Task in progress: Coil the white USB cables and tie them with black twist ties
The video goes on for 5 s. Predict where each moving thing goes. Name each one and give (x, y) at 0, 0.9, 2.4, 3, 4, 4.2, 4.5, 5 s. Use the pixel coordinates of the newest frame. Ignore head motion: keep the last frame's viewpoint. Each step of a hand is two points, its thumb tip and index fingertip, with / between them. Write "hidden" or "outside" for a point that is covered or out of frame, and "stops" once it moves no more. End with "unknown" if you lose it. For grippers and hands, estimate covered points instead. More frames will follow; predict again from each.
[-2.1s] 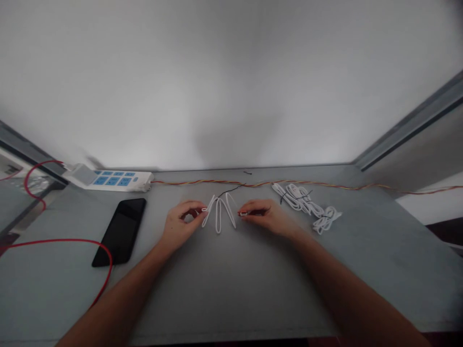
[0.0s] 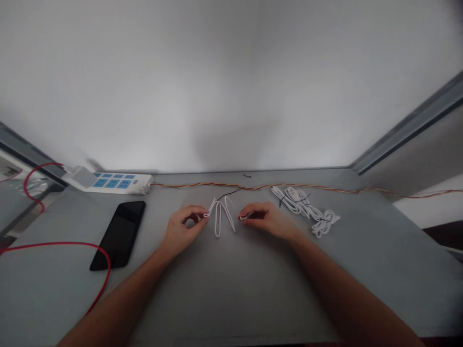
left hand: (207, 218)/(208, 213) (209, 219)/(210, 215) (193, 207)/(193, 205) (212, 223)/(198, 216) (216, 217)/(212, 207) (221, 222)/(217, 208) (226, 229)/(221, 216) (221, 222)/(217, 212)
right hand: (242, 222)/(240, 220) (241, 222)/(240, 220) (235, 219)/(246, 214) (230, 225)/(245, 212) (227, 225)/(243, 215) (224, 228)/(241, 218) (224, 225)/(240, 218) (229, 216)/(246, 217)

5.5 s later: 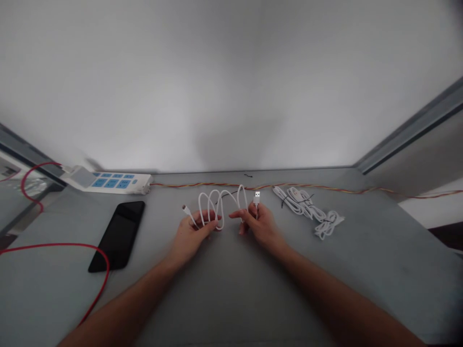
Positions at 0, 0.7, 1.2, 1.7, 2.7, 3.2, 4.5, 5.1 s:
white USB cable: (219, 207) (219, 208) (220, 209) (220, 210) (219, 209) (219, 209) (224, 216) (225, 227)
left hand: (217, 220)/(216, 215) (217, 220)/(216, 214) (219, 222)/(217, 217) (219, 222)/(217, 217) (220, 222)/(217, 218) (220, 222)/(218, 217) (224, 233)/(226, 215) (217, 227)/(227, 214)
right hand: (238, 208)/(254, 213) (234, 214)/(250, 215) (229, 221)/(246, 216) (230, 216)/(236, 209) (232, 213)/(230, 216) (242, 203)/(243, 203) (228, 219)/(235, 206) (230, 222)/(228, 235)

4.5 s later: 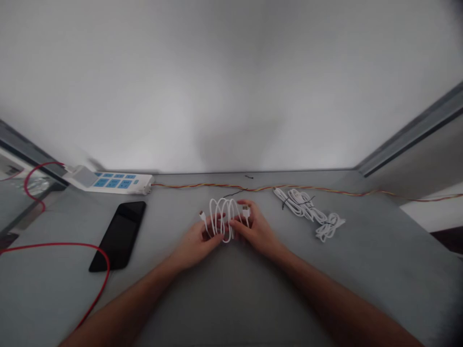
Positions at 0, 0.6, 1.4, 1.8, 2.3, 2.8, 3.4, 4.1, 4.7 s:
white USB cable: (224, 217) (226, 228) (226, 238) (227, 221) (227, 221) (223, 213) (223, 216) (230, 220) (228, 226)
black twist tie: (231, 195) (231, 195) (231, 195) (231, 195) (229, 196) (233, 200) (222, 225) (230, 224) (232, 225)
left hand: (225, 234)/(227, 216) (217, 228)/(228, 214) (226, 245)/(228, 219) (221, 229)/(226, 215) (221, 227)/(225, 215) (216, 220)/(222, 211) (218, 219)/(225, 214) (219, 231)/(226, 213) (217, 239)/(234, 220)
right hand: (229, 220)/(235, 206) (230, 223)/(228, 236) (227, 224)/(226, 234) (240, 207)/(234, 201) (235, 210)/(237, 194) (244, 206)/(244, 209) (228, 227)/(223, 234) (224, 227)/(225, 235) (232, 225)/(232, 231)

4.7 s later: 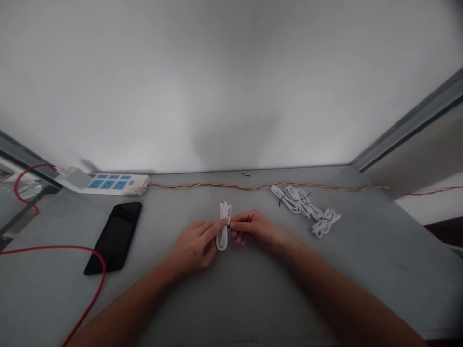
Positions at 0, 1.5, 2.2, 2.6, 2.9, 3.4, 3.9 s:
white USB cable: (224, 226) (247, 203) stops
white USB cable: (326, 223) (326, 223) (325, 225) (328, 214) (248, 216) (214, 223) (217, 221)
black twist tie: (228, 225) (248, 200) stops
left hand: (214, 238)/(230, 219) (223, 227)/(228, 233) (224, 232)/(229, 236) (225, 234)/(229, 237) (229, 237)/(232, 221) (225, 228)/(228, 222) (222, 233)/(225, 224)
right hand: (229, 224)/(229, 230) (250, 197)/(250, 198) (314, 219)/(312, 208) (322, 207)/(316, 191) (246, 213)/(242, 193) (227, 223)/(223, 210) (223, 230)/(221, 232)

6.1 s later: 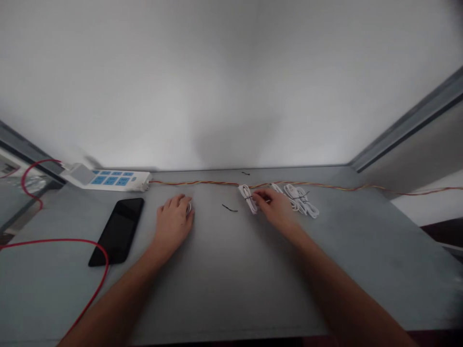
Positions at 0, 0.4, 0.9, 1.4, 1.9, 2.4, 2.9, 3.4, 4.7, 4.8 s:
white USB cable: (248, 199) (217, 217) (212, 216) (207, 218) (198, 214) (195, 208) (200, 215) (205, 226) (184, 219) (184, 219)
white USB cable: (187, 209) (176, 218) stops
white USB cable: (282, 194) (282, 194) (282, 194) (282, 194) (282, 194) (282, 194) (279, 194) (255, 197) (219, 220) (223, 225)
black twist tie: (250, 197) (222, 220) (221, 221) (225, 213) (227, 212) (232, 196) (243, 186) stops
black twist tie: (280, 197) (280, 197) (280, 197) (280, 197) (280, 197) (279, 198) (279, 199) (255, 197) (226, 221) (229, 219)
left hand: (192, 210)/(194, 199) (221, 219)/(226, 215) (218, 215)/(217, 215) (206, 215)/(218, 214) (212, 213)/(209, 218) (206, 209)/(205, 209) (205, 214)/(210, 204) (214, 222)/(219, 214) (223, 223)/(222, 217) (225, 227)/(225, 219)
right hand: (253, 195)/(251, 195) (229, 218)/(223, 221) (228, 227)/(225, 231) (236, 212)/(238, 219) (242, 211)/(245, 218) (250, 196)/(250, 202) (286, 197)/(276, 188) (256, 202)/(252, 195) (234, 223)/(231, 223) (236, 219)/(233, 220)

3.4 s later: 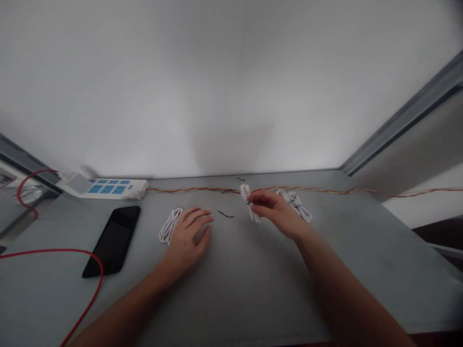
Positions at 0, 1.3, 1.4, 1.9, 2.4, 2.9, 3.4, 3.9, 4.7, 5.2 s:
white USB cable: (200, 232) (179, 226) (179, 226) (179, 226) (179, 226) (179, 226) (178, 216) (173, 221) (166, 229) (166, 229)
white USB cable: (171, 225) (171, 225) (171, 225) (171, 225) (171, 225) (171, 225) (168, 226) (153, 229) (156, 228) (156, 228)
white USB cable: (250, 202) (213, 226) (217, 231) (202, 225) (200, 219) (202, 219) (199, 215) (178, 213) (178, 220) (178, 220)
white USB cable: (287, 200) (287, 200) (287, 200) (287, 200) (287, 200) (287, 200) (285, 205) (243, 204) (209, 225) (210, 230)
black twist tie: (249, 202) (221, 227) (224, 225) (221, 221) (220, 217) (233, 198) stops
black twist tie: hidden (286, 202) (286, 202) (286, 202) (286, 202) (286, 202) (287, 203) (247, 203) (219, 224) (222, 225)
left hand: (210, 228)/(215, 220) (219, 229)/(218, 223) (221, 233)/(221, 225) (203, 225)/(216, 223) (210, 221)/(211, 225) (207, 225)/(200, 201) (204, 229)/(207, 219) (184, 225)/(189, 226) (215, 226)/(219, 223) (215, 232)/(221, 227)
right hand: (251, 207)/(247, 200) (229, 229)/(227, 229) (231, 225)/(229, 226) (230, 223)/(231, 226) (234, 217)/(236, 222) (255, 200)/(253, 201) (292, 198)/(289, 201) (254, 201)/(250, 200) (227, 227)/(224, 231) (231, 221)/(231, 228)

